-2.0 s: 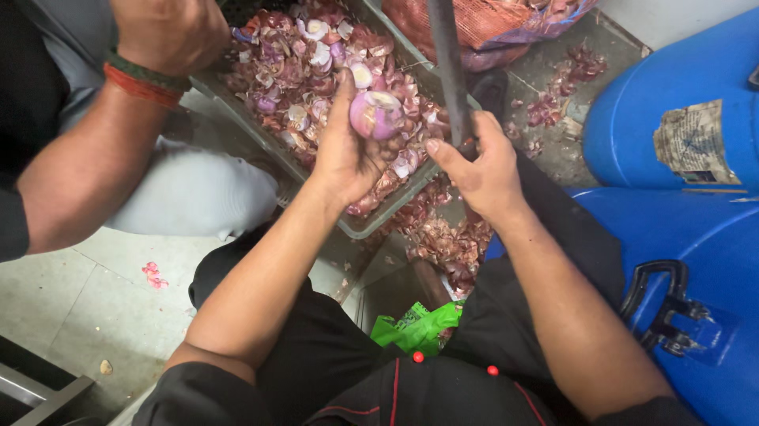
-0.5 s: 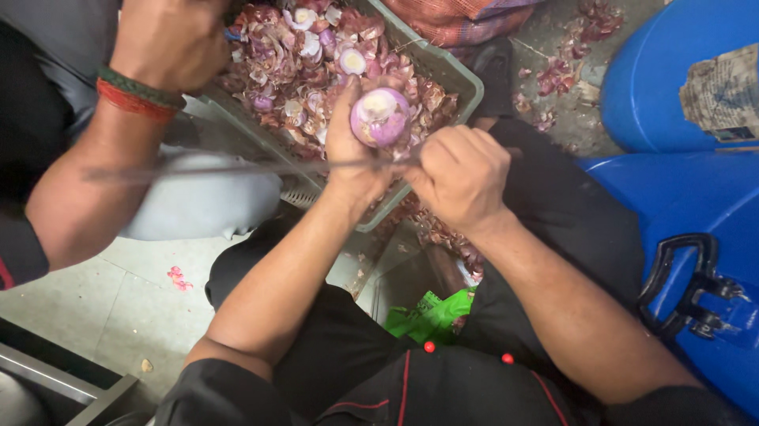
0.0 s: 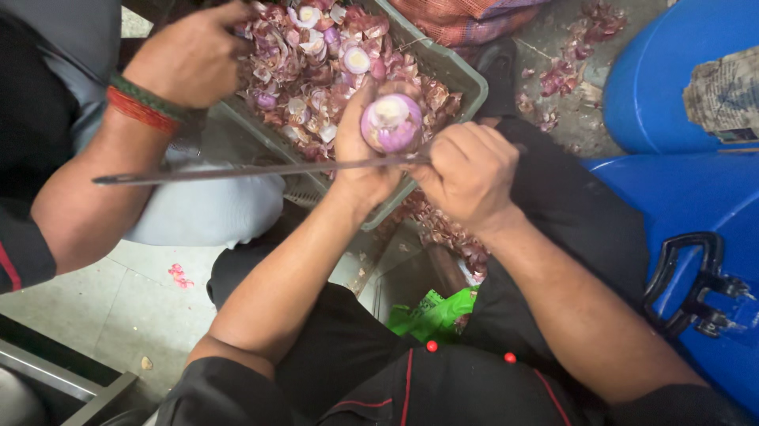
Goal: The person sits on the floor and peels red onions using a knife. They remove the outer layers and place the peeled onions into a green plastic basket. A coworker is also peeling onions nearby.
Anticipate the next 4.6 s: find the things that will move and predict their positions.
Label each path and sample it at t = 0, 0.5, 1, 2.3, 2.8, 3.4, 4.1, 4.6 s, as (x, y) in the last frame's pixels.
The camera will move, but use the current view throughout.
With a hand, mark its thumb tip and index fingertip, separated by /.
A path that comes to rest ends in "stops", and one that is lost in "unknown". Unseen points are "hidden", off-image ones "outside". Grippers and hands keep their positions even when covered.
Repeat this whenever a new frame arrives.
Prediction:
long knife: (302, 168) (312, 125) (430, 47) (367, 60) (357, 100) (374, 105) (392, 110) (447, 99)
trimmed red onion: (391, 123) (393, 123) (390, 109) (403, 123) (399, 120) (402, 117) (416, 105) (416, 118)
left hand: (366, 78)/(406, 88) (377, 83)/(418, 93) (360, 68)/(405, 77) (375, 71)/(412, 86) (366, 71)/(411, 90) (363, 72)/(410, 86) (385, 85)/(419, 71) (394, 92)/(432, 73)
right hand: (398, 165)/(436, 158) (410, 149)/(446, 144) (429, 127)/(451, 112) (412, 141)/(451, 128) (412, 145)/(449, 144) (408, 156)/(448, 148) (422, 133)/(459, 145) (414, 153)/(458, 106)

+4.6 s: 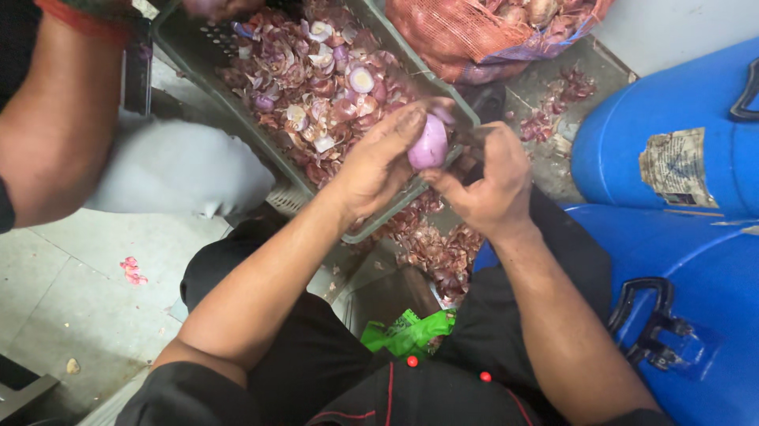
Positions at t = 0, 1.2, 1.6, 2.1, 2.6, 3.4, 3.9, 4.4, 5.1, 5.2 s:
long knife: (457, 130) hidden (443, 52) outside outside (670, 9) (670, 12) (658, 2) (610, 26) (586, 106)
trimmed red onion: (427, 142) (395, 121) (374, 136) (403, 191) hidden hidden hidden hidden hidden hidden
large red onion: hidden hidden hidden hidden hidden (466, 54) (460, 54) (471, 42) (375, 156) (397, 160)
left hand: (412, 116)/(445, 106) (377, 90)/(399, 95) (371, 107)/(379, 108) (415, 179)/(410, 173) outside (469, 66)/(462, 59) (470, 59)/(457, 40) (479, 71)/(449, 20) (386, 146)/(383, 128) (389, 150)/(387, 138)
right hand: (421, 173)/(465, 137) (397, 205)/(433, 198) (427, 160)/(444, 139) (521, 45)/(551, 26) (597, 4)/(601, 15) outside/(631, 13) outside/(633, 9) outside (578, 47)/(580, 45) (567, 45)/(569, 43)

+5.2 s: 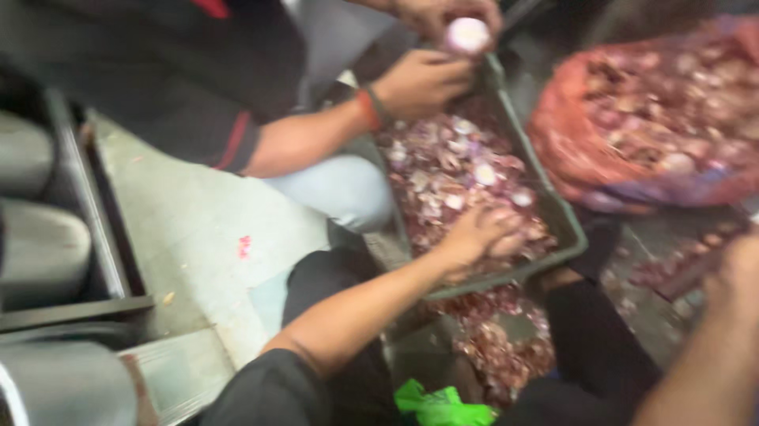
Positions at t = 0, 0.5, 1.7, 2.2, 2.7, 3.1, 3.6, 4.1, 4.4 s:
long knife: (717, 258) (638, 179) (593, 208) (589, 183) (605, 202) (586, 247) (635, 223) (598, 229) (614, 230)
large red onion: (503, 231) (512, 211) (525, 264) (525, 256) (537, 253) (542, 252) (553, 253) (530, 257) (521, 251)
left hand: (501, 219)/(501, 209) (496, 194)/(512, 189) (524, 245)/(530, 229) (518, 229)/(524, 229) (524, 256)/(518, 243) (514, 234)/(507, 225) (487, 259)/(501, 221) (519, 279)/(539, 234) (512, 273)/(531, 223)
right hand: (713, 194)/(715, 192) (602, 234)/(596, 227) (510, 282)/(538, 263) (503, 278)/(534, 255) (513, 276)/(556, 240) (527, 277)/(571, 240) (556, 283)/(573, 248) (547, 273)/(559, 251) (540, 271)/(559, 257)

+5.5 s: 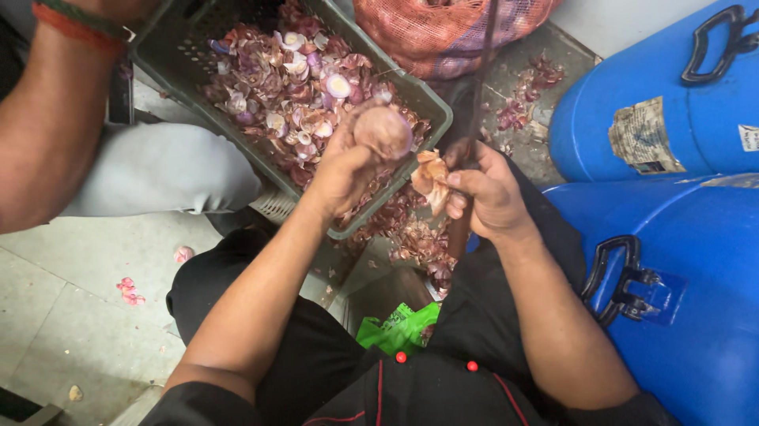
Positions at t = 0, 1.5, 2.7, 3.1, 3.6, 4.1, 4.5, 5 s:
long knife: (479, 95) (470, 95) (471, 84) (470, 92) (465, 98) (484, 69) (535, 54) (528, 60)
large red onion: (383, 133) (398, 152) (410, 161) (403, 171) (400, 165) (379, 152) (356, 141) (364, 145)
left hand: (374, 157)/(378, 101) (415, 174)/(393, 124) (414, 153)/(413, 138) (416, 157)/(413, 142) (413, 150)/(409, 140) (388, 133)/(379, 126) (368, 128)/(356, 119) (379, 132)/(366, 125)
right hand: (450, 175)/(449, 164) (428, 171)/(442, 144) (485, 148)/(469, 170) (480, 142)/(466, 162) (477, 139)/(465, 158) (487, 134)/(472, 149) (517, 133)/(494, 145) (515, 129)/(497, 145)

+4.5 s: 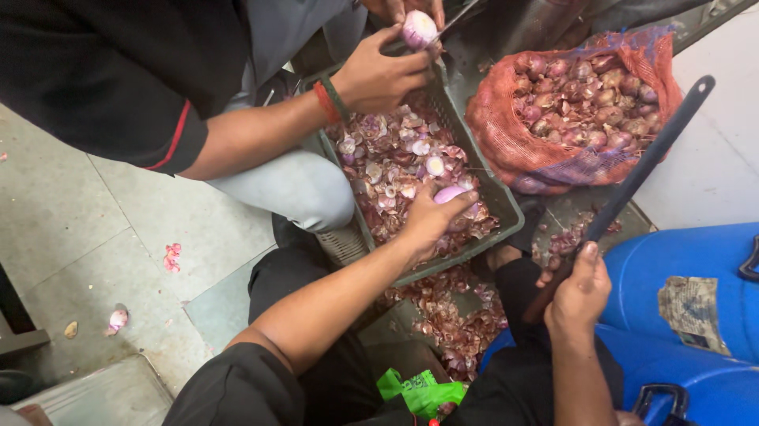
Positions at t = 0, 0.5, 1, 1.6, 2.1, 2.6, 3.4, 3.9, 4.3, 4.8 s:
long knife: (626, 192) (616, 194) (613, 202) (566, 261) (599, 192) (662, 222) outside outside (616, 173) (588, 188)
large red onion: (454, 202) (460, 207) (462, 207) (479, 210) (496, 237) (474, 219) (503, 232) (497, 262) (485, 239) (468, 234)
left hand: (473, 196)/(458, 187) (481, 202)/(465, 194) (483, 200)/(467, 192) (481, 188)/(487, 190) (500, 249)/(502, 214) (488, 227)/(477, 200) (507, 257)/(518, 210) (490, 286)/(517, 246) (485, 258)/(482, 222) (479, 236)/(471, 220)
right hand: (594, 245)/(568, 248) (590, 243)/(569, 250) (590, 244)/(567, 252) (583, 241)/(560, 246) (587, 256)/(563, 262) (672, 256)/(643, 263) (755, 305)/(704, 297) outside/(725, 291) (598, 200)/(576, 206) (576, 214)/(556, 221)

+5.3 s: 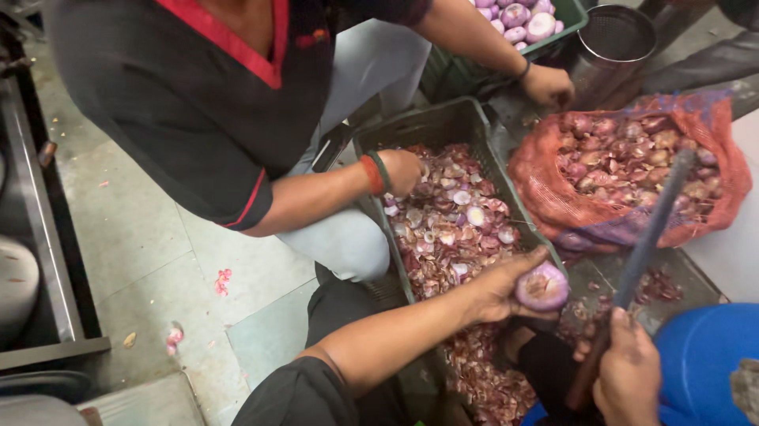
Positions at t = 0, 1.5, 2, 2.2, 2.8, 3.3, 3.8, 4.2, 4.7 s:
long knife: (638, 260) (582, 225) (549, 244) (545, 244) (523, 229) (524, 222) (522, 235) (615, 272) (606, 264)
large red onion: (541, 286) (553, 276) (543, 291) (538, 288) (534, 275) (518, 275) (491, 248) (500, 263) (525, 270)
left hand: (545, 260)/(553, 266) (560, 280)/(558, 262) (553, 293)/(551, 278) (553, 293)/(553, 278) (549, 278)/(546, 264) (502, 225)/(535, 251) (472, 212)/(507, 226) (481, 223)/(516, 245) (525, 281)/(531, 254)
right hand: (619, 316)/(604, 321) (591, 301)/(584, 320) (564, 313)/(559, 336) (558, 311)/(553, 327) (521, 299)/(551, 309) (519, 296)/(524, 307) (511, 308)/(522, 311) (556, 292)/(568, 297) (557, 282)/(560, 283)

